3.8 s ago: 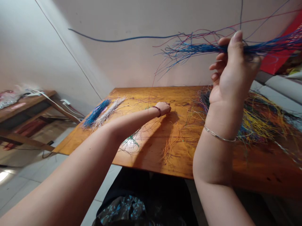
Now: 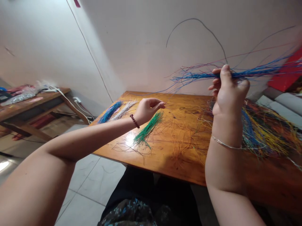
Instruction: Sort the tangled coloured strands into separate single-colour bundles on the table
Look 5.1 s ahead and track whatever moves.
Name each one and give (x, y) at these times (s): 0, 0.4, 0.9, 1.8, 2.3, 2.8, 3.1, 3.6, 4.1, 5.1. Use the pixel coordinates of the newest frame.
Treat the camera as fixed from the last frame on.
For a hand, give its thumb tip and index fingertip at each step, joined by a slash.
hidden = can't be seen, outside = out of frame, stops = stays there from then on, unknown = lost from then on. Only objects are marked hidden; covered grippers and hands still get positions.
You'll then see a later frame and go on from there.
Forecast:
bundle of mostly blue strands: (226, 75) (242, 72) (235, 73) (220, 77) (232, 74) (252, 70) (250, 72) (238, 74) (230, 75) (218, 78)
left hand: (165, 104)/(165, 108) (132, 105)/(130, 108) (131, 117)/(128, 120) (160, 96)/(160, 94) (153, 100)/(152, 103) (170, 139)/(165, 143) (182, 137)/(177, 141) (168, 88)/(172, 90) (169, 91)/(171, 95) (164, 99)/(161, 99)
right hand: (226, 65)/(212, 72) (246, 63)/(230, 67) (238, 64)/(223, 70) (214, 67)/(203, 75) (234, 61)/(219, 71) (264, 56)/(242, 66) (256, 58)/(236, 68) (238, 62)/(222, 69) (226, 64)/(211, 72) (212, 66)/(201, 76)

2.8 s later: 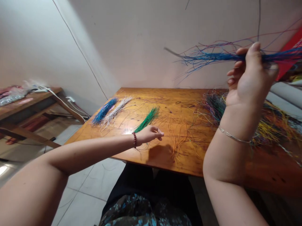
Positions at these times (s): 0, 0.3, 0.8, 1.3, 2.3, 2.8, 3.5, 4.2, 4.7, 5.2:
bundle of mostly blue strands: (245, 57) (243, 59) (230, 62) (223, 63) (210, 67) (201, 71) (240, 59) (239, 60) (243, 61) (222, 67)
left hand: (166, 134)/(161, 138) (177, 131)/(173, 135) (160, 80)/(164, 83) (160, 83)/(164, 88) (156, 92)/(154, 93) (148, 93)/(147, 94) (116, 108)/(113, 109) (136, 103)/(134, 104) (153, 93)/(150, 96) (165, 80)/(165, 79)
right hand: (258, 40)/(235, 54) (249, 43)/(229, 55) (231, 48)/(215, 58) (218, 51)/(204, 61) (203, 54)/(193, 66) (192, 60)/(184, 71) (243, 49)/(226, 56) (241, 49)/(226, 57) (243, 48)/(224, 59) (218, 55)/(209, 68)

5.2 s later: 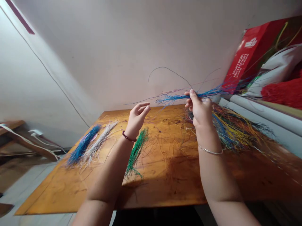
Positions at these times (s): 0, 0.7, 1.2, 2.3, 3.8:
bundle of mostly blue strands: (196, 95) (181, 101) (180, 102) (166, 109) (171, 115)
left hand: (151, 108)/(150, 106) (136, 106)/(138, 103) (114, 102)/(122, 102) (148, 116)/(149, 118) (150, 122)/(153, 123)
right hand: (190, 87)/(186, 95) (173, 96)/(171, 102) (172, 96)/(170, 103) (149, 113)/(153, 122) (157, 127)/(157, 132)

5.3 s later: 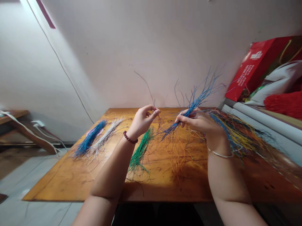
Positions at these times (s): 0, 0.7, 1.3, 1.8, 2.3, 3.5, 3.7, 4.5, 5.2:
bundle of mostly blue strands: (188, 112) (196, 109) (198, 109) (189, 111) (189, 111) (185, 106) (180, 108) (180, 108) (186, 107)
few thin dark strands: (154, 105) (138, 98) (102, 98) hidden hidden hidden hidden hidden hidden
left hand: (161, 112)/(157, 115) (143, 99)/(144, 104) (97, 95)/(103, 98) (165, 116)/(164, 118) (169, 119)/(168, 119) (161, 114)/(161, 117) (167, 117)/(165, 118) (166, 117)/(164, 118) (163, 115)/(162, 117)
right hand: (177, 118)/(177, 124) (184, 112)/(183, 118) (188, 110)/(186, 114) (179, 113)/(178, 118) (177, 114)/(175, 119) (175, 107)/(173, 112) (168, 110)/(166, 115) (169, 109)/(167, 114) (176, 105)/(174, 110)

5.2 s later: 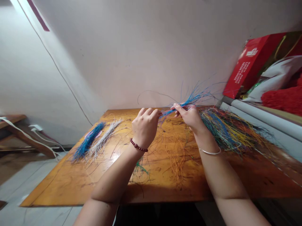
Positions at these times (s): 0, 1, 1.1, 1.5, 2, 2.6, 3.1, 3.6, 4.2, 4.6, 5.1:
bundle of mostly blue strands: (183, 105) (221, 96) (223, 96) (220, 96) (211, 96) stops
few thin red strands: hidden (147, 87) (146, 87) (116, 79) (98, 116) (102, 143) (105, 146) (104, 146) (106, 146) stops
left hand: (161, 114)/(160, 116) (133, 103)/(134, 104) (133, 103)/(134, 104) (123, 98)/(122, 98) (100, 128)/(97, 129) (97, 141)/(96, 144) (99, 143)/(98, 146) (98, 144)/(97, 147) (102, 145)/(99, 148) (105, 148)/(102, 151) (105, 148)/(102, 151)
right hand: (174, 103)/(172, 109) (211, 91)/(210, 97) (213, 92)/(211, 97) (211, 92)/(210, 97) (206, 93)/(204, 96) stops

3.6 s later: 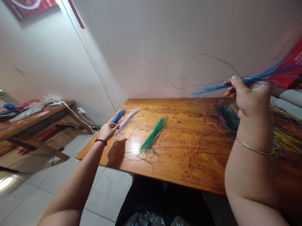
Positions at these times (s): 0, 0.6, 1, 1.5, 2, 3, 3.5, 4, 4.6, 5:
bundle of mostly blue strands: (241, 83) (239, 83) (240, 83) (242, 83) (238, 83) (232, 84) (217, 88) (211, 90) (207, 91) (214, 88)
few thin red strands: (124, 127) (125, 128) (126, 128) (127, 129) (136, 124) stops
left hand: (120, 126)/(119, 128) (122, 128)/(120, 130) (125, 130)/(123, 133) (125, 130)/(122, 132) (124, 119)/(122, 121) (150, 116)/(149, 115) (186, 103)/(188, 104) (187, 103)/(188, 103) (188, 103)/(187, 104) (183, 101)/(184, 103)
right hand: (232, 80)/(229, 84) (232, 80)/(229, 84) (231, 80)/(230, 84) (233, 79)/(230, 84) (230, 80)/(228, 84) (221, 81)/(218, 87) (206, 86)/(203, 92) (202, 87)/(199, 93) (198, 88)/(195, 94) (206, 82)/(205, 91)

